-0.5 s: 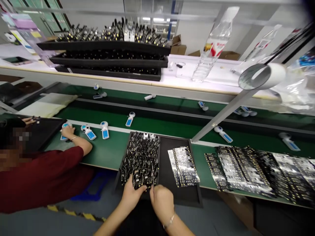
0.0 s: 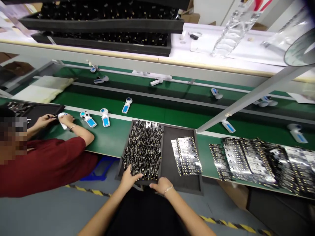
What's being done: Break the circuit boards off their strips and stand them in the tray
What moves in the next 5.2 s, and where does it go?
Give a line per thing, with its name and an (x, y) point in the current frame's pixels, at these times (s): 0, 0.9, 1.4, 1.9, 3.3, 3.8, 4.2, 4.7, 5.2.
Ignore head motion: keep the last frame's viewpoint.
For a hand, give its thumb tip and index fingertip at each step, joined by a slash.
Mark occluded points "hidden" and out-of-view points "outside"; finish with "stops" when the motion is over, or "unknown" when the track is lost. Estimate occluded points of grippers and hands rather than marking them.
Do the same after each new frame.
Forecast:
bunch of small black circuit boards: (145, 173) (132, 172) (130, 170) (131, 168) (139, 172) (135, 171) (137, 171) (136, 170) (134, 167)
left hand: (140, 174)/(136, 164) (116, 163)/(118, 161) (121, 162)/(121, 161) (124, 171)/(125, 170) (123, 168)/(122, 162) (122, 168)/(122, 162) (124, 168)/(123, 163) (120, 166)/(118, 158) (178, 150)/(175, 143)
right hand: (151, 181)/(158, 187) (138, 178)/(140, 170) (136, 175)/(135, 162) (137, 175)/(135, 160) (155, 174)/(155, 178) (144, 181)/(150, 181) (149, 172)/(153, 175) (151, 177)/(154, 181) (185, 159)/(198, 151)

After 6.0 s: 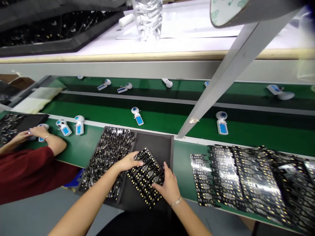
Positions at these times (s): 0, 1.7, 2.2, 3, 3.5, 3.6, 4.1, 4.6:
stack of black circuit board strips: (147, 177) (150, 186) stops
black circuit board strip: hidden (158, 193) (153, 183) (147, 177) (144, 173) (140, 173) (137, 150) (140, 139)
left hand: (143, 163)/(144, 155) (141, 185)/(139, 171) (143, 193)/(144, 173) (145, 188)/(142, 167) (143, 180)/(143, 166) (143, 179)/(142, 166) (139, 157)/(133, 146) (138, 137)/(133, 133)
right hand: (156, 183)/(164, 163) (150, 201)/(150, 199) (146, 198)/(144, 192) (152, 185)/(150, 190) (146, 185)/(144, 187) (144, 185)/(146, 188) (145, 157)/(144, 163) (144, 144)/(149, 148)

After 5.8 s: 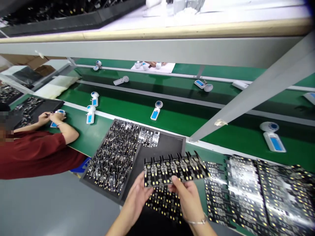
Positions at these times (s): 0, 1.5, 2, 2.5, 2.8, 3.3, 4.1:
black circuit board strip: (175, 170) (179, 190) (175, 176) (169, 179) (169, 175) (168, 167) (162, 139)
left hand: (139, 183)/(144, 172) (157, 180)/(155, 168) (163, 185)/(161, 165) (163, 183)/(161, 164) (167, 186)/(159, 162) (165, 172)/(159, 156) (165, 143)/(154, 130)

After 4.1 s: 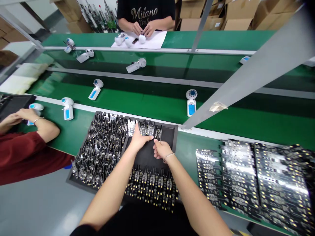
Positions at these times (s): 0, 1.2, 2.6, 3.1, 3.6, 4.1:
black circuit board strip: hidden (154, 166) (155, 177) (152, 172) (156, 150) (160, 133)
left hand: (152, 136)/(139, 122) (133, 179)/(134, 169) (148, 188)/(149, 171) (154, 181)/(151, 169) (162, 161)/(158, 153) (162, 138)/(152, 125)
right hand: (156, 139)/(155, 149) (145, 199)/(147, 204) (151, 196)/(154, 203) (158, 190)/(155, 192) (164, 162)/(163, 169) (166, 155)/(170, 164)

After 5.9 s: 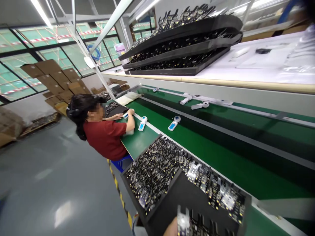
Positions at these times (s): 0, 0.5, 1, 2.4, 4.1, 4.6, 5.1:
black circuit board strip: (204, 225) outside (197, 228) (187, 176) (189, 173) stops
black circuit board strip: (290, 233) (290, 233) (290, 233) (290, 233) outside outside outside
left hand: (193, 232)/(191, 218) outside/(205, 229) outside/(202, 231) (190, 190)/(183, 175) outside/(201, 235) unknown

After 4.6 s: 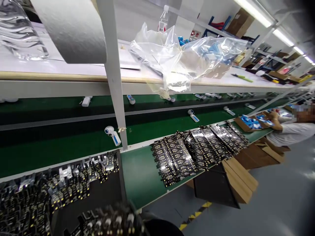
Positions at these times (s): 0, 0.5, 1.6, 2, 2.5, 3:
black circuit board strip: (97, 222) (97, 228) (90, 224) (89, 218) (88, 204) (88, 176)

